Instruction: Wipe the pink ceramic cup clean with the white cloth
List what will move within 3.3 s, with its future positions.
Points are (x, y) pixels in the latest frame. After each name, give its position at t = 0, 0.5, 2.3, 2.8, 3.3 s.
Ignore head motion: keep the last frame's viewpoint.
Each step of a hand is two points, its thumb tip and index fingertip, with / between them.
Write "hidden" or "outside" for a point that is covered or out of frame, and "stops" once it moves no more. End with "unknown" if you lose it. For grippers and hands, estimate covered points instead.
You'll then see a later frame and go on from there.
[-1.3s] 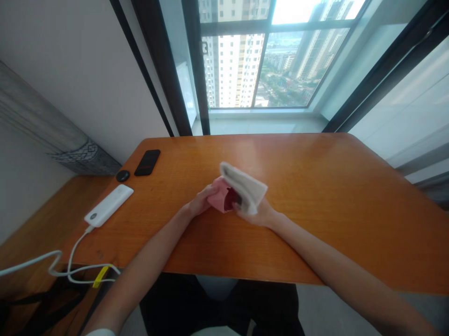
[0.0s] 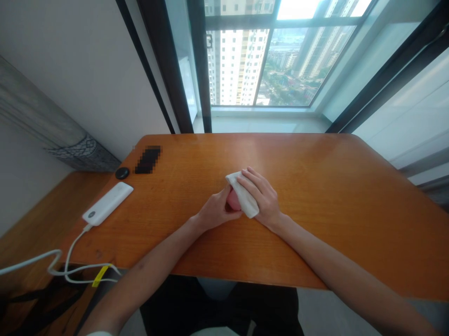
pink ceramic cup: (235, 200) (239, 194) (238, 190) stops
white cloth: (243, 195) (256, 184) (258, 181) (236, 198) (255, 181)
left hand: (245, 213)/(239, 188) (247, 211)/(241, 182) (243, 204)/(237, 177) (239, 203)/(237, 197) (244, 204)/(237, 175)
right hand: (242, 199)/(238, 179) (251, 193)/(244, 172) (256, 180)/(245, 178) (230, 223)/(220, 199) (255, 180)/(246, 179)

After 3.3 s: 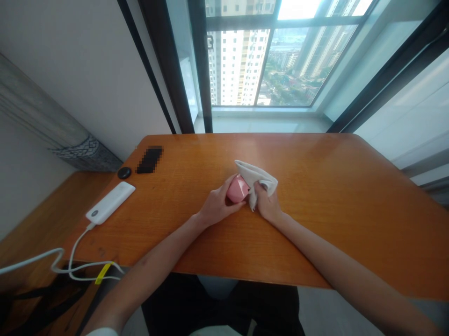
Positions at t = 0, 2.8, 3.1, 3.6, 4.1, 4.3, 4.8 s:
white cloth: (256, 180) (243, 191) (246, 188) (240, 191) (255, 179) (260, 175) (273, 173)
left hand: (244, 203)/(237, 174) (178, 241)/(229, 249) (226, 185)/(228, 177) (238, 201)/(231, 200) (242, 198)/(239, 184) (241, 198)/(237, 184) (240, 196)/(234, 181)
right hand: (255, 180)/(246, 179) (238, 203)/(235, 178) (240, 198)/(237, 175) (236, 201)/(228, 183) (250, 180)/(244, 169) (257, 173)/(252, 178) (269, 170)/(261, 172)

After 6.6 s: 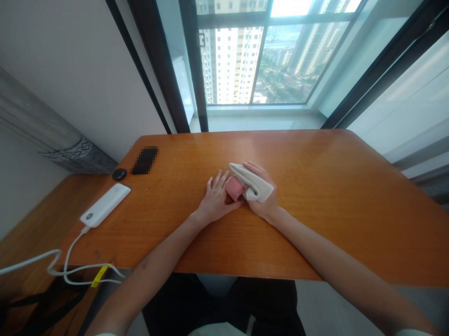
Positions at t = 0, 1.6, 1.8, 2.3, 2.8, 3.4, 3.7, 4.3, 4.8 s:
pink ceramic cup: (234, 189) (236, 186) (237, 185) (236, 185) (233, 186) (229, 187) (233, 184) (235, 184) (225, 189)
white cloth: (253, 182) (255, 176) (256, 177) (266, 169) (231, 192) (244, 184) (253, 176) (255, 177) (240, 191)
left hand: (241, 203)/(234, 176) (237, 197)/(233, 180) (235, 197)/(231, 180) (234, 195)/(229, 178) (237, 193)/(232, 179) (238, 196)/(231, 179) stops
right hand: (243, 191)/(242, 168) (251, 170)/(247, 176) (253, 169)/(249, 175) (261, 167)/(259, 154) (226, 207)/(213, 188) (238, 191)/(232, 170) (247, 175)/(241, 170) (251, 170)/(247, 175) (235, 202)/(228, 180)

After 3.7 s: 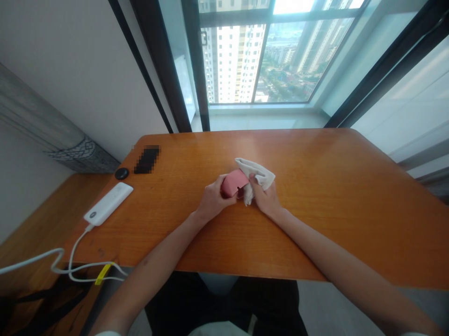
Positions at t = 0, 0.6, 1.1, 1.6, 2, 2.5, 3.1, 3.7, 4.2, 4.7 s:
pink ceramic cup: (235, 184) (237, 183) (227, 188) (227, 189) (227, 190) (232, 185) (231, 181) (230, 179) (233, 179) (232, 187)
white cloth: (255, 175) (257, 177) (243, 191) (236, 193) (241, 189) (251, 180) (253, 177) (252, 177) (254, 177) (243, 183)
left hand: (237, 194)/(232, 179) (237, 194)/(231, 178) (237, 196)/(230, 182) (233, 192)/(233, 185) (237, 195)/(231, 182) (239, 193)/(233, 177) (232, 189)/(224, 180) (228, 187)/(222, 176) (234, 191)/(226, 175) (238, 198)/(232, 175)
right hand: (250, 175)/(243, 170) (253, 170)/(249, 175) (237, 201)/(230, 180) (230, 209)/(218, 189) (235, 199)/(228, 178) (244, 184)/(238, 167) (246, 177)/(240, 174) (241, 182)/(239, 162) (242, 181)/(241, 163) (238, 190)/(234, 173)

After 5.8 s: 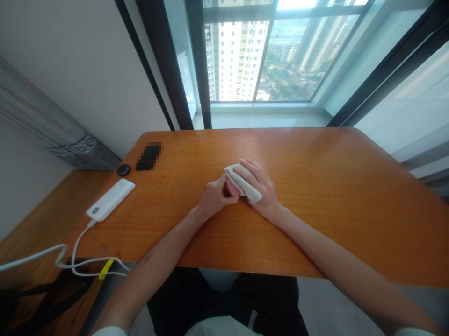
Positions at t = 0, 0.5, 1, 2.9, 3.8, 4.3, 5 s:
pink ceramic cup: (233, 188) (236, 184) (238, 182) (240, 181) (228, 194) (234, 187) (236, 184)
white cloth: (243, 182) (252, 175) hidden (259, 173) (238, 186) (247, 180) (254, 176)
left hand: (238, 195)/(234, 184) (239, 194)/(235, 180) (238, 195)/(234, 179) (240, 193)/(235, 175) (242, 202)/(235, 184) (240, 196)/(236, 179) (238, 195)/(234, 176)
right hand: (240, 186)/(234, 170) (245, 180)/(240, 163) unknown

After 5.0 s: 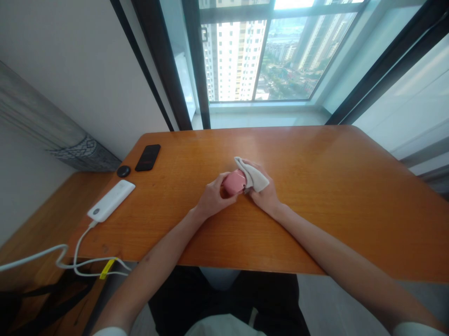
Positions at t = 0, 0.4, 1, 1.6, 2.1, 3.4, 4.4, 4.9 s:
pink ceramic cup: (235, 183) (227, 193) (237, 181) (231, 189) (232, 190) (224, 193) (233, 185) (229, 193)
white cloth: (253, 175) (236, 185) (256, 173) (241, 182) (244, 182) (233, 189) (249, 177) (238, 187)
left hand: (237, 195)/(233, 175) (238, 200)/(233, 184) (239, 193)/(234, 175) (238, 198)/(234, 179) (238, 198)/(234, 185) (237, 198)/(231, 189) (238, 196)/(234, 176) (239, 200)/(234, 186)
right hand: (244, 181)/(241, 162) (236, 188)/(225, 176) (247, 179)/(241, 159) (238, 186)/(231, 169) (241, 184)/(235, 168) (233, 197)/(221, 180) (242, 183)/(238, 164) (237, 189)/(229, 174)

